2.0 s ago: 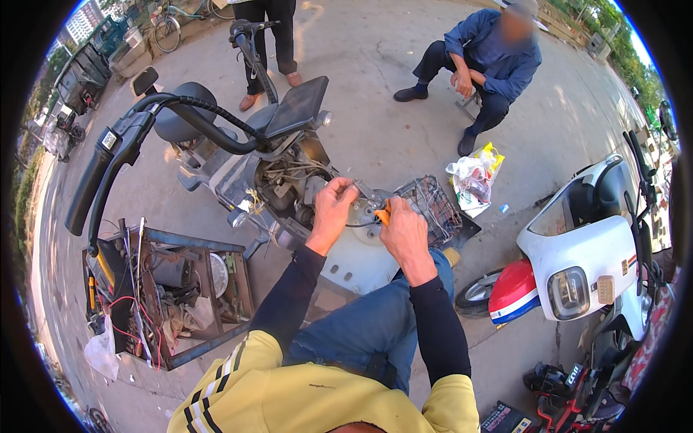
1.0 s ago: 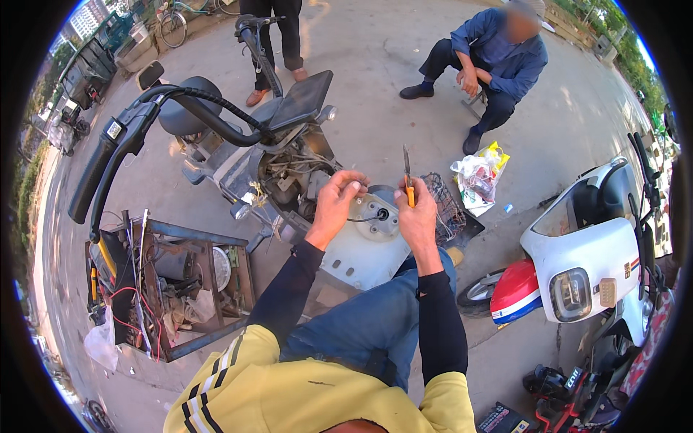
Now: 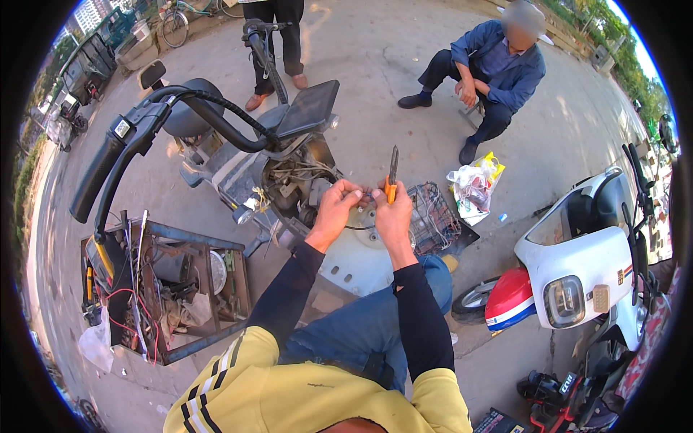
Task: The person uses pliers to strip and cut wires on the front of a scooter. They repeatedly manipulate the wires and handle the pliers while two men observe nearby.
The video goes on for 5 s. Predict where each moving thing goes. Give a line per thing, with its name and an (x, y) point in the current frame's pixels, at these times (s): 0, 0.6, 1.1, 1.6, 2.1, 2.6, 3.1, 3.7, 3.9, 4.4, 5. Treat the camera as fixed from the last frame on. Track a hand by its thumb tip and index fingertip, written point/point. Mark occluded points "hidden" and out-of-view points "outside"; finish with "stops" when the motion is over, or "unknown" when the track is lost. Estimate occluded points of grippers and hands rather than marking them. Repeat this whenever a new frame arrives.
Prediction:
orange-handled wire stripping pliers: (391, 184) (388, 181) (384, 180) (382, 178) (382, 180) (393, 177) (386, 176) (383, 213) (368, 224) (369, 221) (374, 216)
thin scooter wires: (366, 195) (370, 193) (371, 193) (370, 189) (372, 190) (372, 192) (370, 190) (358, 189) (355, 185) stops
right hand: (376, 192)/(382, 186) (375, 187)/(381, 180) (374, 187)/(382, 178) (374, 183)/(381, 174) (372, 186)/(378, 175) (378, 183)/(381, 179) (374, 183)/(379, 177) (376, 210)/(372, 225) (366, 223)/(358, 238) (367, 219)/(359, 236) (366, 226)/(377, 241)

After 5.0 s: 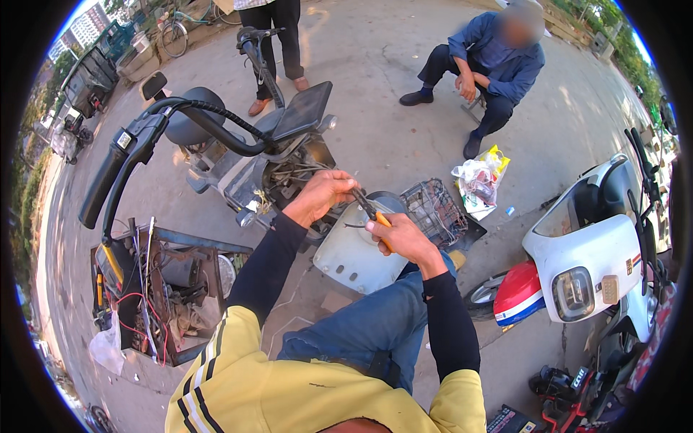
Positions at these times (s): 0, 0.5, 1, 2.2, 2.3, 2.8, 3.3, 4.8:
orange-handled wire stripping pliers: (375, 214) (377, 216) (373, 208) (390, 221) (391, 219) (400, 218) (382, 189) (372, 214)
thin scooter wires: (354, 185) (356, 188) (351, 192) (368, 197) (369, 194) (369, 193) (363, 193) (362, 183)
left hand: (352, 181)/(356, 184) (352, 182)/(354, 184) (348, 187)/(349, 190) (369, 195)/(366, 196) (369, 193)/(365, 194) (368, 189)/(367, 196) (360, 185)/(364, 190) (362, 177)/(365, 180)
right hand: (367, 225)/(379, 239) (373, 225)/(383, 228) (386, 219)/(391, 214) (400, 227)/(402, 221) (400, 225)/(402, 218) (407, 222)/(409, 214) (370, 195)/(381, 189) (364, 218)/(374, 221)

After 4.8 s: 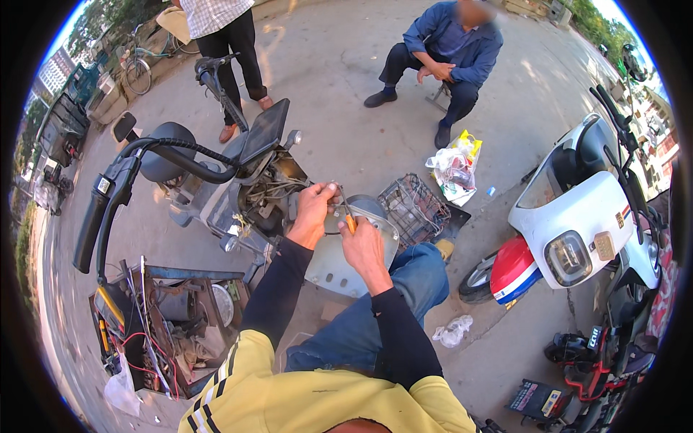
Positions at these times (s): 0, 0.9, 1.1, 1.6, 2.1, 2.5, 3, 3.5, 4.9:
orange-handled wire stripping pliers: (350, 219) (350, 219) (350, 219) (349, 218) (347, 220) (346, 220) (337, 224) (347, 229) (368, 177)
thin scooter wires: (335, 191) (332, 189) (331, 191) (334, 189) (335, 189) (330, 190) (323, 191) (337, 192) (349, 196)
left hand: (334, 185)/(338, 188) (331, 187)/(333, 192) (328, 187)/(330, 193) (330, 185)/(332, 191) (333, 187)/(333, 188) (328, 189)/(330, 191) (320, 187)/(322, 188) (336, 190)/(337, 185) (344, 197)/(341, 194)
right hand: (343, 224)/(353, 226) (341, 228)/(346, 233) (340, 226)/(338, 235) (341, 226)/(337, 234) (341, 226)/(350, 227) (336, 227)/(334, 236) (340, 225)/(329, 235) (341, 234)/(334, 238) (356, 189)/(357, 184)

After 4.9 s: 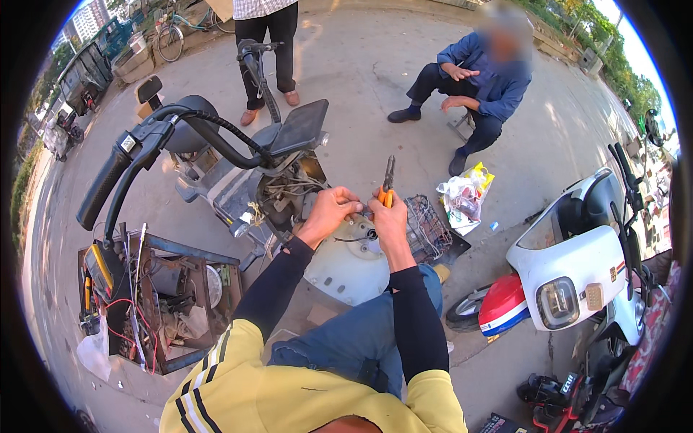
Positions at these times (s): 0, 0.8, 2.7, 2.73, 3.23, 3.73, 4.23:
orange-handled wire stripping pliers: (387, 192) (392, 201) (371, 229) (370, 229) (371, 229) (372, 226) (442, 205)
thin scooter wires: (365, 206) (363, 208) (349, 200) stops
right hand: (372, 200)/(374, 196) (376, 205)/(379, 199) (377, 237)/(382, 218) (377, 237)/(382, 218) (376, 235)/(380, 223) (378, 234)/(385, 223) (431, 207)/(445, 205)

